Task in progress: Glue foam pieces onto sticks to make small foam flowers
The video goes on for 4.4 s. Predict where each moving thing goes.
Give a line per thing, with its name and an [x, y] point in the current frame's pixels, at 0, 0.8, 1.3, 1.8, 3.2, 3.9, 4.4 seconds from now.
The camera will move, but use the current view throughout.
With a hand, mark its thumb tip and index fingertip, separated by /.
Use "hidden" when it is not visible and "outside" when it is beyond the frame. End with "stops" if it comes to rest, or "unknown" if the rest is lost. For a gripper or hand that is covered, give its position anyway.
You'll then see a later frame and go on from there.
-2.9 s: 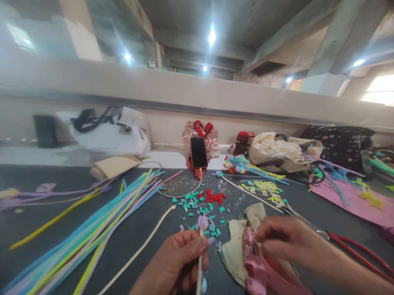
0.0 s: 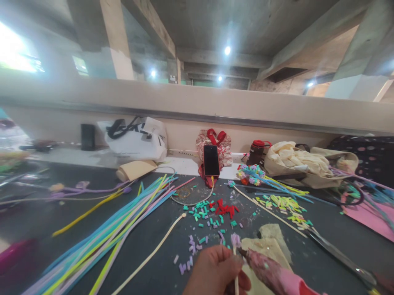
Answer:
cream stick with purple foam flower: [235, 241] [239, 243] [244, 250] [244, 250] [251, 276] [253, 281] [252, 282]
left hand: [246, 257]/[240, 273] [245, 260]/[243, 292] [249, 271]/[240, 291] [250, 272]/outside [245, 294]/outside outside outside

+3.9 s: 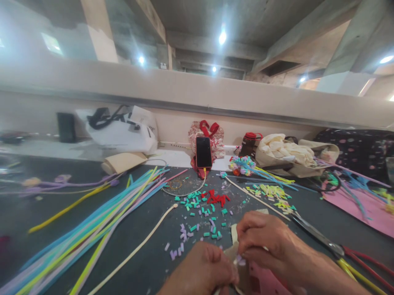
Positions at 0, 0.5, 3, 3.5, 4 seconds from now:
cream stick with purple foam flower: [239, 261] [239, 262] [240, 248] [242, 248] [238, 241]
left hand: [234, 278]/[233, 292] [233, 277]/[232, 290] [243, 263]/[228, 273] [243, 255]/[233, 275] [241, 253]/[231, 261]
right hand: [245, 253]/[246, 264] [244, 254]/[248, 265] [243, 232]/[235, 236] [247, 228]/[238, 229] outside/[268, 272]

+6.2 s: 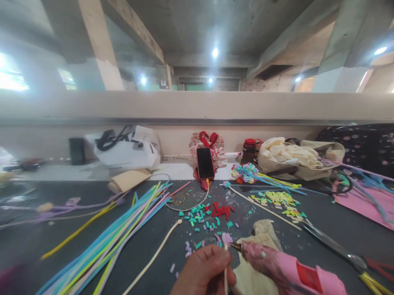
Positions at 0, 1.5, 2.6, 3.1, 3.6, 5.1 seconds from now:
cream stick with purple foam flower: [226, 240] [226, 240] [197, 214] [167, 198] [173, 201] [196, 213]
pink hot glue gun: [288, 270] [284, 273] hidden [263, 287] stops
left hand: [228, 250]/[227, 269] [229, 251]/[227, 266] [195, 228]/[199, 231] [168, 211]/[170, 212] [173, 211]/[176, 214] [200, 222]/[200, 231]
right hand: [257, 271]/[257, 286] [253, 252]/[250, 255] unknown

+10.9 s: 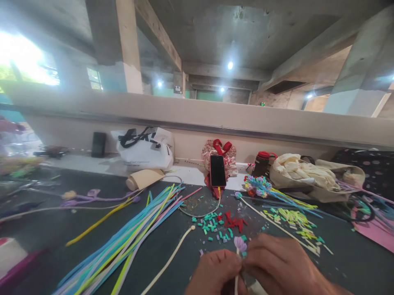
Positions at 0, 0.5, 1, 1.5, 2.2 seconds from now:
cream stick with purple foam flower: [239, 245] [249, 258] [248, 260] [249, 264] [248, 264]
left hand: [243, 258]/[240, 274] [250, 271]/[247, 287] [248, 271]/[245, 291] [248, 273]/[245, 290] [246, 266]/[245, 288]
right hand: [254, 267]/[250, 273] [259, 250]/[262, 259] [254, 259]/[256, 264] [251, 260]/[254, 268] [248, 256]/[250, 267]

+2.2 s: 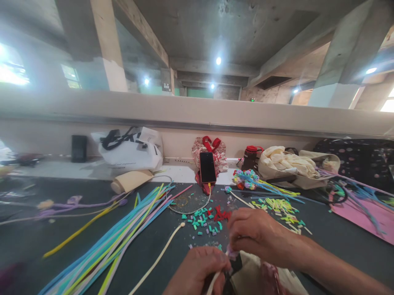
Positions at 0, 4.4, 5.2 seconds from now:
cream stick with purple foam flower: [231, 252] [221, 234] [185, 214]
left hand: [229, 255]/[229, 274] [217, 241]/[221, 258] [186, 226]/[189, 233]
right hand: [231, 245]/[233, 255] [238, 214]/[245, 231] [246, 255]/[254, 269]

